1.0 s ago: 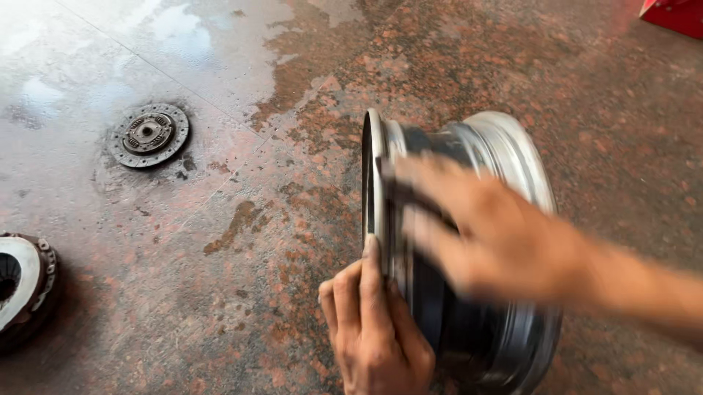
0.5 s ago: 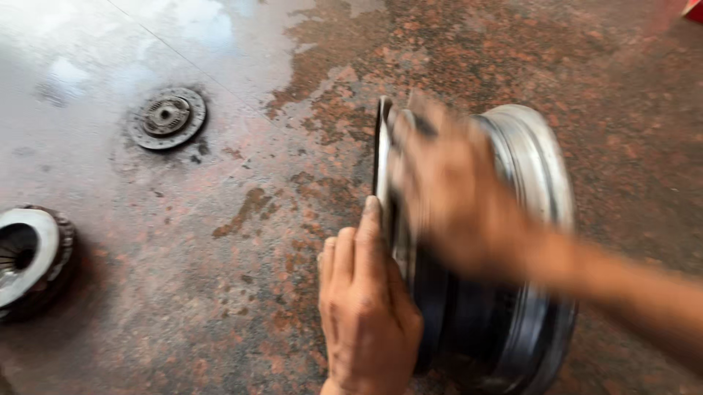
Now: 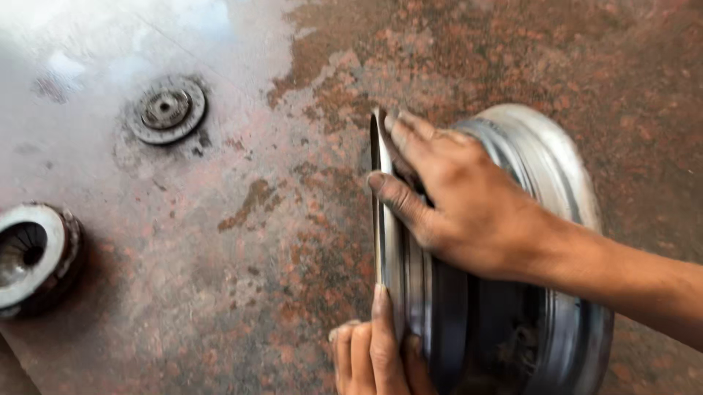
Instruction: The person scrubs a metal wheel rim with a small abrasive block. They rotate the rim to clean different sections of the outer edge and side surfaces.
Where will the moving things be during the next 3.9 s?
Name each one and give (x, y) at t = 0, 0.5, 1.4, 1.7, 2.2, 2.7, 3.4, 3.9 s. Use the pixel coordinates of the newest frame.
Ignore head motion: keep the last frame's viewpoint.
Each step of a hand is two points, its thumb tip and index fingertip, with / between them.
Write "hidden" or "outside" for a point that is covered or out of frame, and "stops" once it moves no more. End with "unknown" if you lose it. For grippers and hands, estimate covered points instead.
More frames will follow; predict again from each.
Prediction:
silver metal wheel rim: (489, 258) (471, 206) (479, 212) (477, 216) (475, 208) (481, 210) (475, 214) (465, 212)
small dark abrasive block: (400, 160) (396, 123) (389, 175) (393, 217) (392, 156) (392, 183) (376, 123) (370, 115)
left hand: (407, 319)/(372, 281) (424, 313)/(393, 276) (406, 296)/(371, 257) (409, 300)/(374, 256) (407, 290)/(376, 245) (412, 302)/(379, 267) (416, 326)/(382, 291) (402, 259)/(363, 211)
right hand: (382, 178)/(396, 116) (398, 160)/(396, 110) (401, 203)/(396, 152) (408, 255)/(392, 197) (402, 208)/(389, 160) (406, 213)/(401, 164) (377, 186)/(378, 154) (378, 149)/(373, 96)

